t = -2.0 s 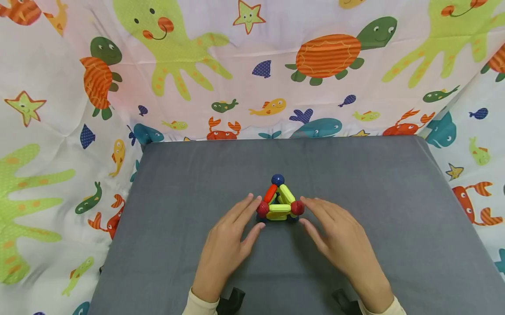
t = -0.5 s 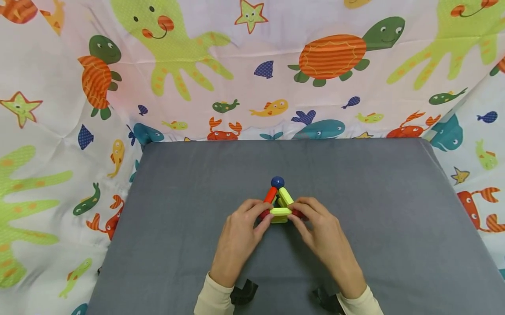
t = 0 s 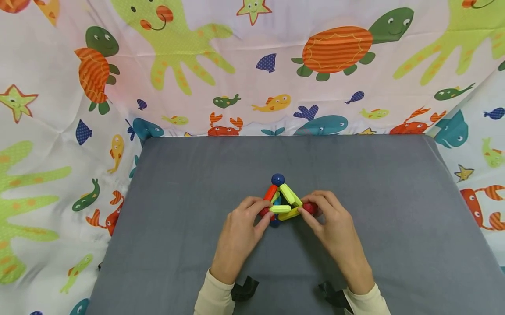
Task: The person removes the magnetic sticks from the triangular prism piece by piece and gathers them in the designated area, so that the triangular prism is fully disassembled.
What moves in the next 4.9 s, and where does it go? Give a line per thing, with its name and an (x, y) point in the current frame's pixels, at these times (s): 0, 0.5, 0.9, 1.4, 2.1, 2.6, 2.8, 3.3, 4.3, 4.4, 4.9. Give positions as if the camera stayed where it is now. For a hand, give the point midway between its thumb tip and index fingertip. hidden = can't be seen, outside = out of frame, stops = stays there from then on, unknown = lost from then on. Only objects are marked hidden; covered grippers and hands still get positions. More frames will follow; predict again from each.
red magnetic ball: (309, 208) (304, 211) (306, 211) (311, 213) (308, 216) (320, 209) (334, 199) (343, 162) (332, 146) (331, 146) (328, 149)
right hand: (303, 207) (299, 211) (300, 211) (305, 212) (299, 214) (310, 206) (325, 197) (334, 162) (329, 146) (329, 147) (324, 148)

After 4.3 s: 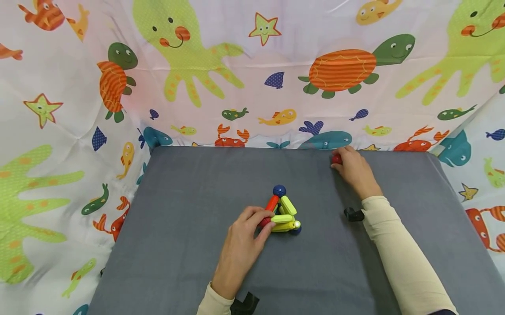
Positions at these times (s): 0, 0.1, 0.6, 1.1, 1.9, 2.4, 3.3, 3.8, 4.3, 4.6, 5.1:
short lime-green magnetic stick: (288, 206) (288, 206) (288, 206) (288, 206) (288, 206) (290, 205) (292, 202) (303, 195) (313, 177) (312, 170) (310, 165)
right hand: (333, 159) (333, 160) (328, 161) (299, 188) (286, 200) (286, 200) (288, 198) (296, 191) (312, 177) (312, 170) (310, 164)

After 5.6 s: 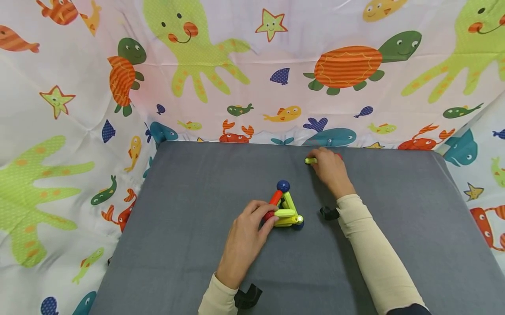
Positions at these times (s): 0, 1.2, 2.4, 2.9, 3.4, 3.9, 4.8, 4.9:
short lime-green magnetic stick: (300, 219) (300, 219) (314, 220) (312, 222) (312, 222) (312, 223) (317, 212) (318, 206)
right hand: (312, 160) (298, 221) (313, 221) (305, 222) (306, 223) (307, 223) (311, 210) (314, 205)

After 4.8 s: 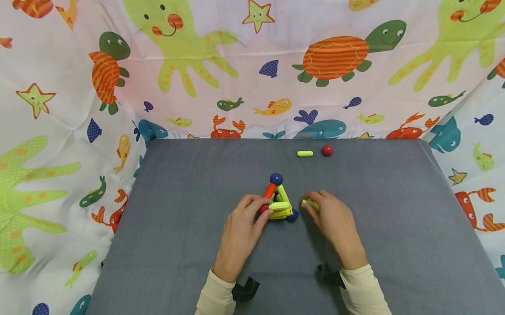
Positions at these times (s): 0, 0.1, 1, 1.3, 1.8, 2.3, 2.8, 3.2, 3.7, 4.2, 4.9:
short lime-green magnetic stick: (310, 204) (311, 197) (306, 165) stops
right hand: (304, 202) (307, 197) (306, 167) (305, 164) (304, 158) (289, 180) (276, 207) (273, 209) stops

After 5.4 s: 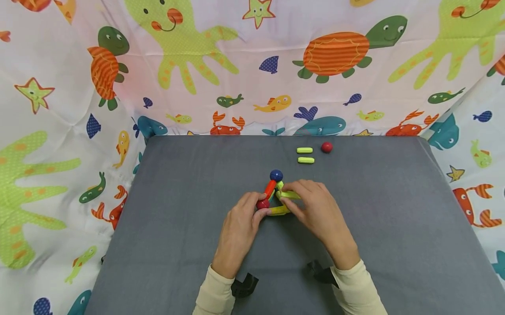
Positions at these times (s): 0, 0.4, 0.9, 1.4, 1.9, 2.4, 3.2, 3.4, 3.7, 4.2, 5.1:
short lime-green magnetic stick: (290, 194) (306, 182) (311, 174) (308, 173) stops
right hand: (283, 197) (301, 184) (308, 175) (305, 174) (305, 171) (308, 169) (278, 208) (279, 212) (277, 218) (274, 218) (273, 219)

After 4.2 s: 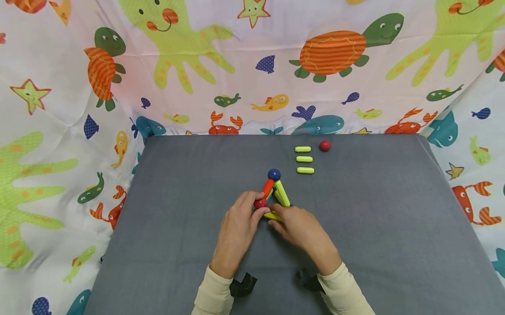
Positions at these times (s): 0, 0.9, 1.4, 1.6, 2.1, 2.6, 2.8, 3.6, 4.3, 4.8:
long yellow magnetic stick: (275, 216) (274, 217) (294, 210) (306, 206) (330, 196) (343, 181) (344, 174) (347, 151) (346, 148) (352, 148)
right hand: (272, 217) (271, 218) (288, 211) (300, 205) (328, 198) (342, 182) (343, 176) (346, 153) (340, 148) (280, 173)

